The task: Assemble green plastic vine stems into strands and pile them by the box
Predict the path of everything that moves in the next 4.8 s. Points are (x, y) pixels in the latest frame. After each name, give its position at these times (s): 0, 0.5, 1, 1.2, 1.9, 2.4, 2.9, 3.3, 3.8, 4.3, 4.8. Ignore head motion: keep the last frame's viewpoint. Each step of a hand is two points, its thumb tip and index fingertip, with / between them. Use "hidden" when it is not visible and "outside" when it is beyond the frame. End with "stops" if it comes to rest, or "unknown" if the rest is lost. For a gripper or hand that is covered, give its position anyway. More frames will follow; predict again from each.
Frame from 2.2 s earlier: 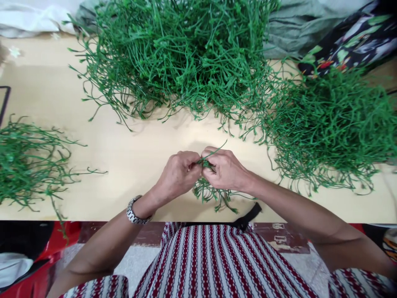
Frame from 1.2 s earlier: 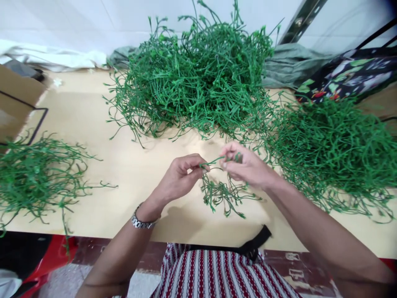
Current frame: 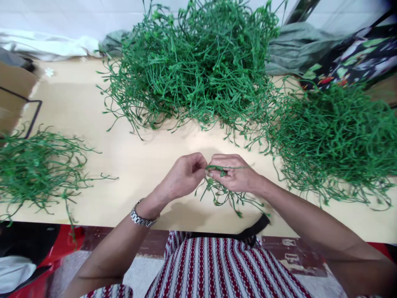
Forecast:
green plastic vine sprig: (220, 189) (220, 194) (222, 188) (225, 194) (221, 198) (220, 198) (215, 194) (212, 192) (207, 194) stops
small bunch of green stem pieces: (222, 171) (225, 164) (227, 157) (222, 163) (224, 167) (228, 165) (224, 167) (223, 169) (221, 173) (221, 169) (217, 170)
left hand: (205, 173)/(205, 174) (202, 177)/(203, 184) (211, 164)/(209, 162) (210, 164)/(210, 162) (207, 164)/(211, 161) (202, 165)/(204, 162) (205, 167)/(208, 165) (205, 167)/(205, 165) (206, 166)/(208, 168) (210, 164)/(209, 168) (202, 161)/(199, 167)
right hand: (210, 173)/(216, 179) (224, 179)/(218, 182) (213, 156)/(213, 160) (207, 166)/(206, 165) (209, 170)/(208, 172) (211, 165)/(209, 168) (211, 166)/(209, 169) (213, 164)/(211, 169) (211, 169)/(201, 163) (210, 168)/(210, 172) (208, 168)/(209, 176)

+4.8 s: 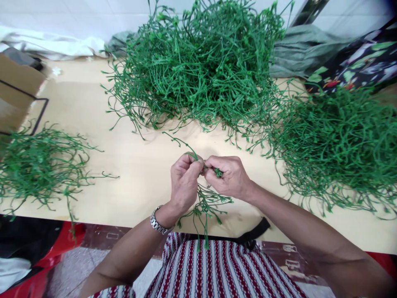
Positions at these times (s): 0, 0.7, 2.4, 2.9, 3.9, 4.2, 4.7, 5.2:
green plastic vine sprig: (205, 197) (194, 178) (204, 174) (225, 174) (216, 161) (214, 164) (209, 170) (207, 166)
small bunch of green stem pieces: (218, 172) (256, 153) hidden hidden hidden hidden hidden hidden
left hand: (203, 162)/(200, 168) (190, 142)/(184, 149) (197, 137)/(193, 145) (215, 166)/(212, 160) (202, 187)/(208, 183) (189, 170)/(195, 168) (217, 169)/(206, 172) (211, 161)/(202, 165)
right hand: (209, 170)/(210, 178) (247, 147)/(242, 154) unknown

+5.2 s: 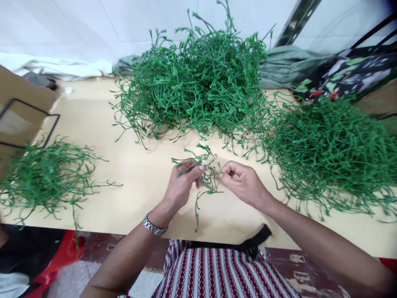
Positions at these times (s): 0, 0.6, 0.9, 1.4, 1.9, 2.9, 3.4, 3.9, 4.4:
green plastic vine sprig: (205, 172) (204, 189) (209, 190) (212, 191) (208, 193) (207, 196) (210, 196) (207, 191) (202, 186)
small bunch of green stem pieces: hidden hidden hidden hidden hidden hidden hidden (227, 171) (258, 155)
left hand: (208, 168)/(200, 171) (211, 177)/(210, 181) (210, 183)/(212, 187) (210, 182)/(216, 188) (209, 183)/(213, 192) (210, 176)/(210, 180) (209, 180)/(212, 183) (205, 179)/(207, 184) (202, 171)/(202, 171)
right hand: (222, 177)/(225, 182) (218, 183)/(208, 179) (221, 184)/(220, 178) (221, 187)/(219, 188) (221, 182)/(218, 185) (212, 179)/(210, 175) (213, 178)/(217, 187) (227, 171)/(225, 177) (253, 146)/(250, 151)

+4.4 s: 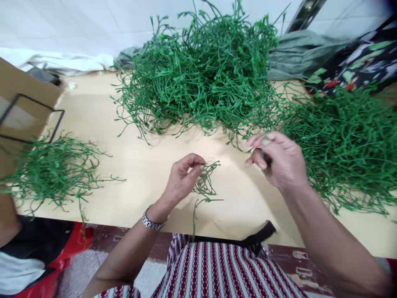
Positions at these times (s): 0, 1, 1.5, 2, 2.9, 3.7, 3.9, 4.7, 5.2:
green plastic vine sprig: (204, 182) (205, 189) (204, 194) (207, 188) (203, 196) (205, 187) (206, 184) (208, 182) (206, 186)
small bunch of green stem pieces: (263, 151) (224, 175) (218, 182) (222, 171) (244, 170) (225, 172) (226, 173) (229, 167) (223, 176)
left hand: (204, 167)/(203, 167) (205, 176)/(210, 177) (206, 183)/(207, 193) (213, 169)/(215, 171) (209, 181)/(212, 188) (212, 167)/(211, 169) (207, 172)/(207, 173) (210, 172)/(208, 173) (216, 179)/(208, 182)
right hand: (258, 141)/(255, 146) (212, 178)/(211, 179) (223, 180)/(220, 187) (211, 173)/(210, 175) (231, 175)/(239, 183) (209, 176)/(211, 177) (210, 176)/(211, 176) (217, 167)/(212, 164) (217, 178)/(214, 180)

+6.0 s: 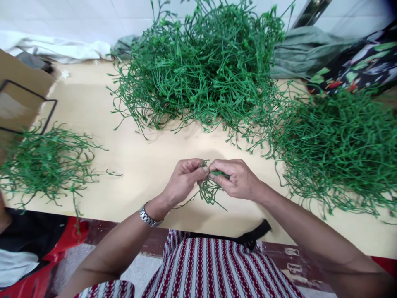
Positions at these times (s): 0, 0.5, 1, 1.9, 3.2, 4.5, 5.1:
green plastic vine sprig: (208, 187) (204, 175) (204, 176) (205, 176) (210, 178) (207, 187) (210, 183)
small bunch of green stem pieces: (221, 175) (234, 158) (246, 153) (219, 166) (218, 178) (221, 185) (221, 179)
left hand: (212, 170)/(203, 181) (201, 153)/(196, 164) (207, 158)/(198, 170) (213, 158)/(210, 167) (202, 172)/(206, 176) (208, 172)/(205, 175) (206, 177)/(206, 177)
right hand: (214, 177)/(212, 180) (225, 164)/(218, 165) (234, 149)/(226, 153) (209, 171)/(209, 174) (225, 176)/(215, 178) (212, 180)/(207, 179) (215, 176)/(208, 174)

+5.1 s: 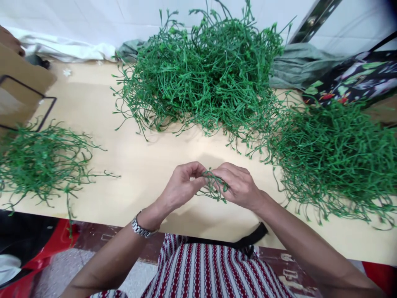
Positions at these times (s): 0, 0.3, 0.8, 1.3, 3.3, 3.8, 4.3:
green plastic vine sprig: (211, 186) (210, 187) (210, 195) (206, 198) (230, 167) (230, 167) (230, 175)
left hand: (208, 180)/(207, 180) (210, 180)/(208, 184) (209, 195)/(204, 203) (210, 196)/(203, 201) (235, 162)/(225, 162) (233, 166)/(226, 158) (232, 172)/(224, 179)
right hand: (216, 179)/(210, 177) (220, 179)/(214, 183) (215, 195)/(224, 199) (217, 192)/(221, 196) (325, 146)/(311, 135) (229, 169)/(227, 170) (235, 175)/(234, 176)

